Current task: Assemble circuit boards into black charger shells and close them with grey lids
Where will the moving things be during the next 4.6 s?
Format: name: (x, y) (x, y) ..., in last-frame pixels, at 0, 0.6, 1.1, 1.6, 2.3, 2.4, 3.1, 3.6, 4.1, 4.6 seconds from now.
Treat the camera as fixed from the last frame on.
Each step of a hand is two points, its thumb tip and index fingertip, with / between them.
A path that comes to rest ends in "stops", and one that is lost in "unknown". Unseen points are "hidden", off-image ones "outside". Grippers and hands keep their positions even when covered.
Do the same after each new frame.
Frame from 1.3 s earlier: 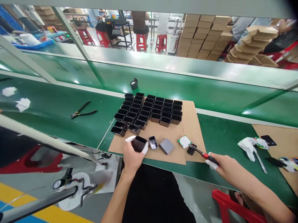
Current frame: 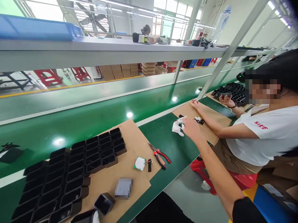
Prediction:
black charger shell: hidden hidden outside (109, 212) outside outside outside outside outside outside
green circuit board with white paste and attached plug lid: (182, 123) (178, 115) (142, 161) (113, 183) (114, 208) (117, 205) (116, 197) (126, 200) outside outside
right hand: (179, 127)/(181, 123) (174, 115)/(176, 113) (145, 157)/(141, 158) (118, 173)/(114, 174) (112, 222)/(109, 189) (115, 216)/(114, 186) (118, 211)/(119, 190) (128, 213)/(127, 186) outside/(125, 217) outside

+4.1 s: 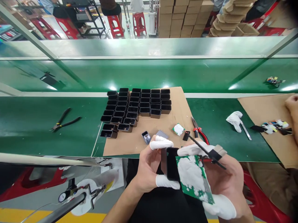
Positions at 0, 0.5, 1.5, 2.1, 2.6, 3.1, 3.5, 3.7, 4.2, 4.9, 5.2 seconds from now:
black charger shell: (170, 164) (165, 166) (164, 164) (171, 168) (170, 170) hidden hidden hidden hidden hidden outside
green circuit board with white paste and attached plug lid: (193, 177) (180, 171) (174, 167) (190, 178) outside hidden hidden hidden hidden hidden outside
right hand: (201, 213)/(199, 150) (180, 191)/(186, 161) (171, 189)/(176, 153) (192, 211)/(196, 155) unknown

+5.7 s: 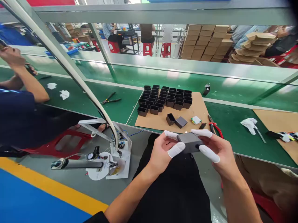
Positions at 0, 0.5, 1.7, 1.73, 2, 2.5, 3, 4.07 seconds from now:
black charger shell: (189, 143) (178, 142) (169, 141) (169, 141) (171, 140) (172, 138) (170, 137) (171, 147)
left hand: (186, 145)/(178, 139) (178, 149)/(169, 139) (182, 121)/(173, 122) (182, 120)/(174, 121) (186, 112)/(176, 115) (192, 111)/(182, 110) (190, 112)/(179, 111) (193, 106)/(186, 116)
right hand: (195, 146)/(194, 132) (185, 144)/(183, 132) (187, 112)/(182, 116) (187, 111)/(183, 115) (189, 105)/(184, 106) (193, 105)/(189, 105) (191, 105)/(187, 103) (197, 97)/(186, 112)

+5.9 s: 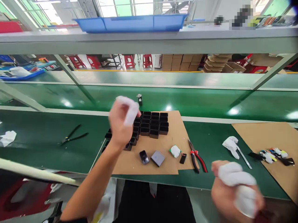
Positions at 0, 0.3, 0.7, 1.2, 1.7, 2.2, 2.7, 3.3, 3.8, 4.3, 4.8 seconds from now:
black charger shell: (128, 146) (128, 146) (128, 146) (128, 146) (126, 152) (128, 154) (128, 153) (130, 154) (133, 153) (131, 156) (131, 155)

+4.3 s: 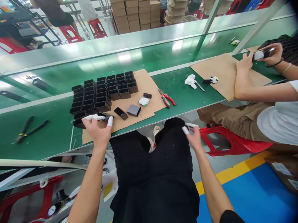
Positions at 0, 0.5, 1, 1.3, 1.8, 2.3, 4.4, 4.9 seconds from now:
black charger shell: (104, 118) (104, 118) (103, 120) (102, 119) (94, 137) (118, 144) (118, 154) (117, 160)
green circuit board with white paste and attached plug lid: (144, 101) (144, 101) (144, 101) (144, 101) (148, 97) (141, 127) (151, 155) (138, 148)
left hand: (112, 117)/(106, 118) (108, 119)/(102, 120) (104, 120)/(98, 121) (102, 123)/(95, 115) (86, 139)/(74, 131) (111, 156)/(104, 130) (108, 187)/(99, 146) (111, 195)/(103, 148)
right hand: (178, 133)/(176, 130) (167, 129)/(167, 129) (137, 136)/(137, 133) (136, 100)/(140, 92) (130, 99)/(135, 96) (121, 135)/(125, 121) (107, 163)/(105, 141) (87, 172)/(90, 135)

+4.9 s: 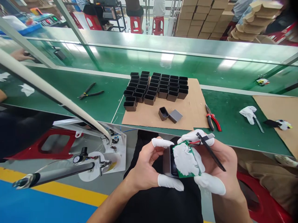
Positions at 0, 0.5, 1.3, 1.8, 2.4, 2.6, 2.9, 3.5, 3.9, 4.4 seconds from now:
black charger shell: (169, 162) (168, 162) (167, 163) (165, 162) (164, 162) (164, 161) (164, 162) (170, 163) (168, 159) (176, 142)
green circuit board with white paste and attached plug lid: (187, 160) (183, 161) (180, 161) (177, 159) (177, 159) (176, 159) (177, 159) (173, 155) (169, 145) (174, 130)
left hand: (180, 204)/(170, 147) (182, 205)/(171, 148) (182, 203)/(170, 148) (179, 199)/(168, 148) (178, 197)/(168, 149) (179, 195)/(168, 149) (180, 195)/(169, 148) (179, 190)/(170, 148) (161, 152)/(175, 149) (174, 147)/(167, 134)
right hand: (192, 179)/(192, 139) (183, 180)/(186, 144) (177, 175)/(181, 146) (173, 172)/(178, 146) (172, 171)/(178, 150) (172, 171)/(178, 150) (175, 170)/(177, 148) (174, 172)/(176, 147) (174, 170)/(179, 147) (181, 147)/(182, 133)

